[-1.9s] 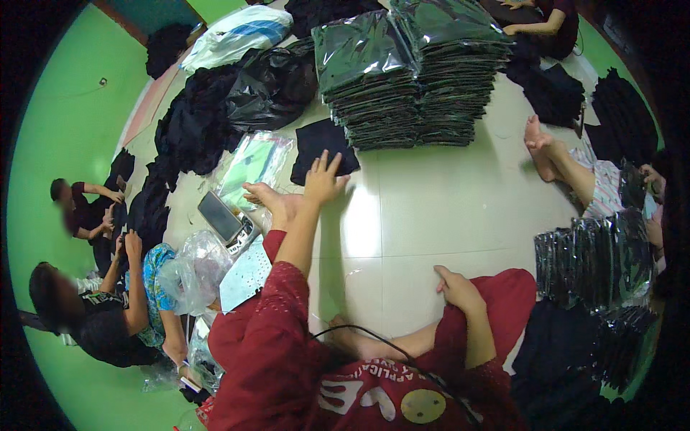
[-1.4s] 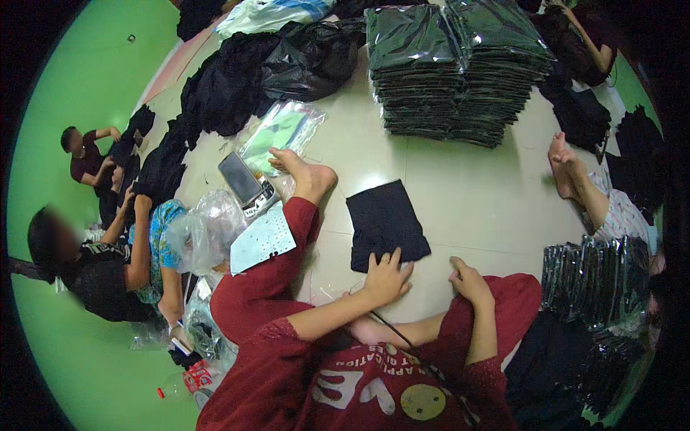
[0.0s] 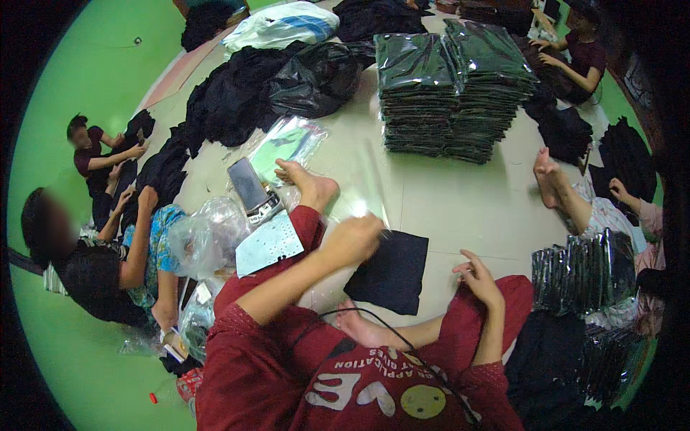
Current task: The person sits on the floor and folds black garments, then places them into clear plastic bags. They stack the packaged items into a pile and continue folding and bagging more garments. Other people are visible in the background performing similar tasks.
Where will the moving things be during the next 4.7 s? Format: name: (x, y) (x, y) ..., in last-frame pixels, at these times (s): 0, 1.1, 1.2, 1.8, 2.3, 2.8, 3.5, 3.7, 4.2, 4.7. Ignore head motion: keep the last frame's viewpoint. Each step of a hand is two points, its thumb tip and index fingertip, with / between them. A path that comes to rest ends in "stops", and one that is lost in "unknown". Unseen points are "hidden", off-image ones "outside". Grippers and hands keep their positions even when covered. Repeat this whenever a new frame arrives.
folded black garment: (391, 272) (391, 272) (391, 272) (391, 272) (391, 272) (391, 272) (391, 272) (392, 266) (388, 243) (385, 244)
clear plastic bag: (354, 194) (424, 298) (423, 292) (426, 296) (427, 287) (454, 248) (447, 256) stops
left hand: (372, 238)/(376, 230) (391, 301)/(392, 305) (379, 270)/(375, 277) (430, 293)/(423, 296) (416, 288)/(408, 294) (454, 256)/(451, 263) (428, 288)/(421, 285) (402, 288)/(397, 269) (360, 236)/(344, 225) (361, 241)/(352, 238)
right hand: (463, 272)/(461, 252) (467, 292)/(471, 252) (491, 278)/(504, 238) (432, 303)/(456, 252) (449, 281)/(465, 241) (464, 261)/(492, 224) (455, 272)/(461, 233) (450, 276)/(452, 239) (444, 276)/(436, 252) (440, 274)/(432, 253)

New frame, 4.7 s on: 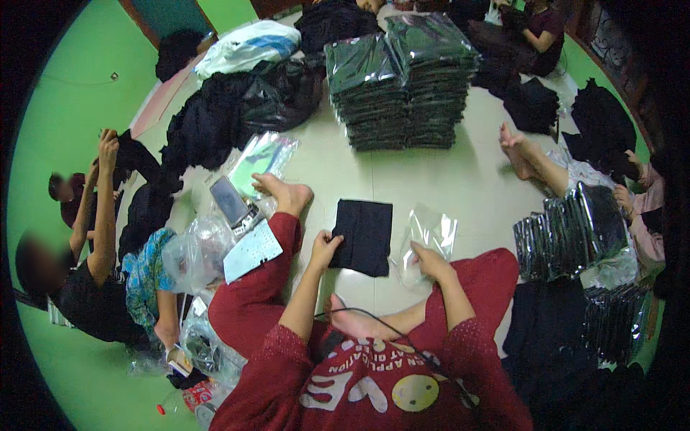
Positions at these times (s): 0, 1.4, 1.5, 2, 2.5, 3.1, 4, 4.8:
folded black garment: (361, 237) (381, 289) (378, 280) (367, 262) (368, 246) (397, 243) (389, 209) (375, 203)
clear plastic bag: (426, 246) (413, 244) (414, 243) (412, 231) (396, 207) (404, 210) (405, 202) (378, 197)
left hand: (341, 240)/(332, 238) (347, 293)/(369, 288) (342, 287)/(363, 280) (345, 277)/(355, 267) (353, 263)/(358, 251) (390, 266)/(391, 253) (387, 229)/(386, 215) (369, 235)/(367, 220)
right hand: (422, 261)/(412, 242) (415, 257)/(403, 238) (416, 257)/(404, 239) (402, 245)/(387, 230) (393, 220)/(389, 192) (422, 246)/(430, 228) (423, 238)/(426, 237) (404, 245)/(405, 244)

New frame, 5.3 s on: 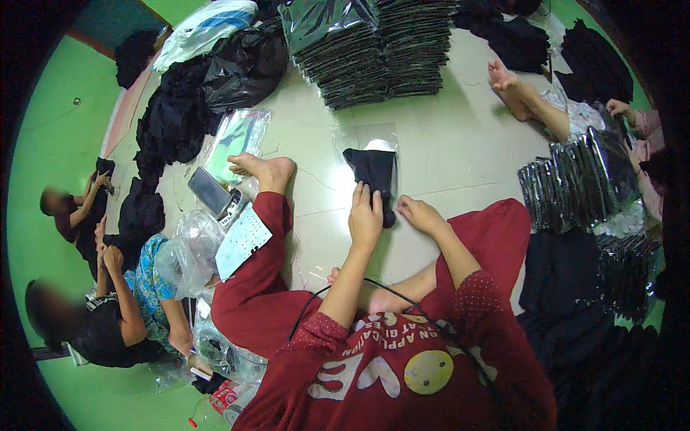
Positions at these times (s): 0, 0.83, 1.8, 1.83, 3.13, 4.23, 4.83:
folded black garment: (373, 181) (361, 197) (358, 200) (357, 197) (369, 190) (374, 232) (355, 181)
clear plastic bag: (368, 168) (355, 183) (350, 183) (350, 180) (365, 174) (374, 226) (357, 187)
left hand: (375, 195)/(364, 186) (381, 231)/(375, 213) (392, 242)/(382, 215) (391, 238)/(382, 211) (343, 219)/(342, 224) (305, 199)/(309, 204) (347, 221)/(334, 213)
right hand: (399, 209)/(402, 205) (399, 213)/(401, 209) (404, 214)/(404, 211) (405, 213)/(405, 210) (408, 214)/(407, 209) (430, 185)/(422, 184) (401, 221)/(404, 218)

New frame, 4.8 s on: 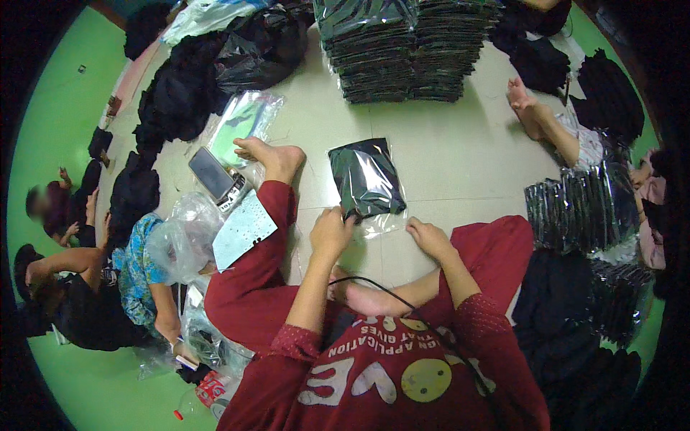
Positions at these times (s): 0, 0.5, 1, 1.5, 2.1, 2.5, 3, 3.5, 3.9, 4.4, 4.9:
folded black garment: (367, 179) (372, 172) (372, 158) (374, 158) (376, 158) (375, 160) (376, 159) (381, 158) (384, 223) (362, 233) (365, 242)
clear plastic bag: (368, 185) (374, 177) (373, 163) (375, 162) (376, 162) (376, 165) (377, 165) (381, 163) (385, 220) (370, 228) (365, 239)
left hand: (354, 219)/(340, 210) (406, 176)/(391, 147) (406, 187)/(391, 159) (404, 214)/(405, 204) (371, 215)/(368, 210) (204, 220)/(202, 206) (343, 210)/(344, 202) (360, 209)/(360, 200) (355, 174)/(353, 174) (314, 246)/(310, 240) (306, 256)/(300, 250)
right hand: (407, 224)/(410, 221) (409, 227)/(411, 226) (413, 229)/(414, 228) (430, 170)/(431, 152) (398, 190)/(400, 165) (405, 188)/(403, 163) (432, 194)/(431, 172) (448, 193)/(445, 169) (469, 193)/(465, 162) (449, 219)/(435, 172) (422, 206)/(415, 199)

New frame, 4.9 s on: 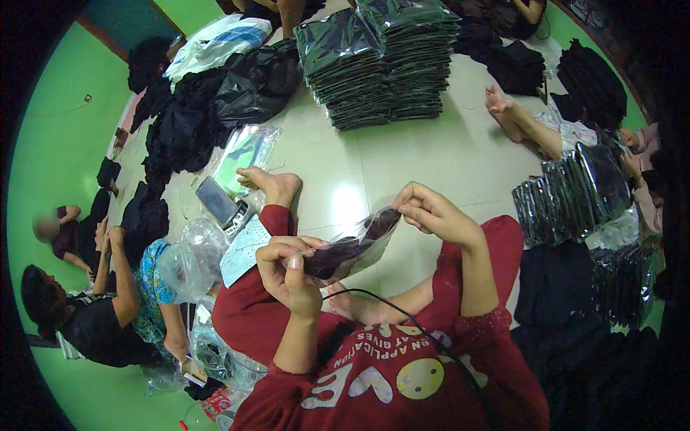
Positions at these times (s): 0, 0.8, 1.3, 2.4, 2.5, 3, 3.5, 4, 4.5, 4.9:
folded black garment: (350, 248) (369, 188) (368, 187) (354, 206) (354, 203) (366, 200) (370, 228) stops
clear plastic bag: (350, 245) (369, 190) (368, 189) (354, 206) (354, 203) (366, 200) (370, 228) stops
left hand: (295, 255)/(290, 251) (342, 218)/(342, 220) (346, 226)/(342, 219) (394, 244)/(393, 218) (393, 242)/(392, 216) (344, 212)/(351, 198) (398, 231)/(383, 204) (402, 233)/(388, 204) (382, 239)/(374, 225) (250, 255)/(249, 251)
right hand: (399, 211)/(393, 207) (404, 212)/(404, 214) (404, 213)/(401, 216) (439, 216)/(433, 206) (444, 215)/(437, 202) (437, 221)/(432, 210) (431, 226)/(426, 214) (420, 226)/(413, 214) (431, 227)/(424, 215) (427, 229)/(419, 217)

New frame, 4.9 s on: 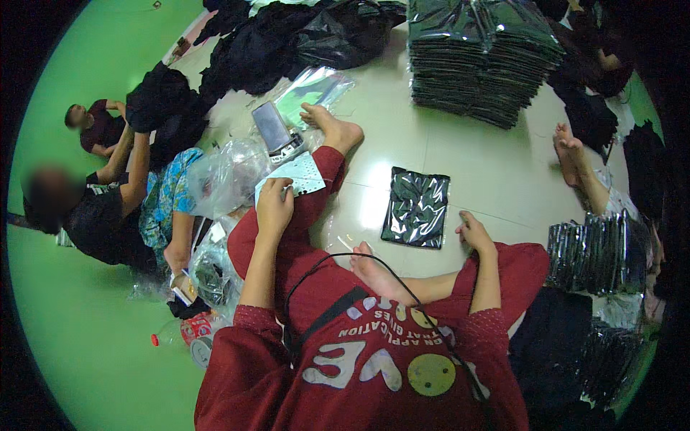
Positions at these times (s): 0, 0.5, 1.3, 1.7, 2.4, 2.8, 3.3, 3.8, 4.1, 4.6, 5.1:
left hand: (291, 188)/(291, 184) (297, 204)/(292, 198) (297, 203)/(293, 198) (298, 203)/(294, 199) (297, 200)/(292, 198) (298, 199)/(292, 198) (298, 199)/(291, 197) (292, 198)/(290, 197) (290, 198)/(287, 197) (288, 195)/(285, 195) (283, 191)/(280, 193)

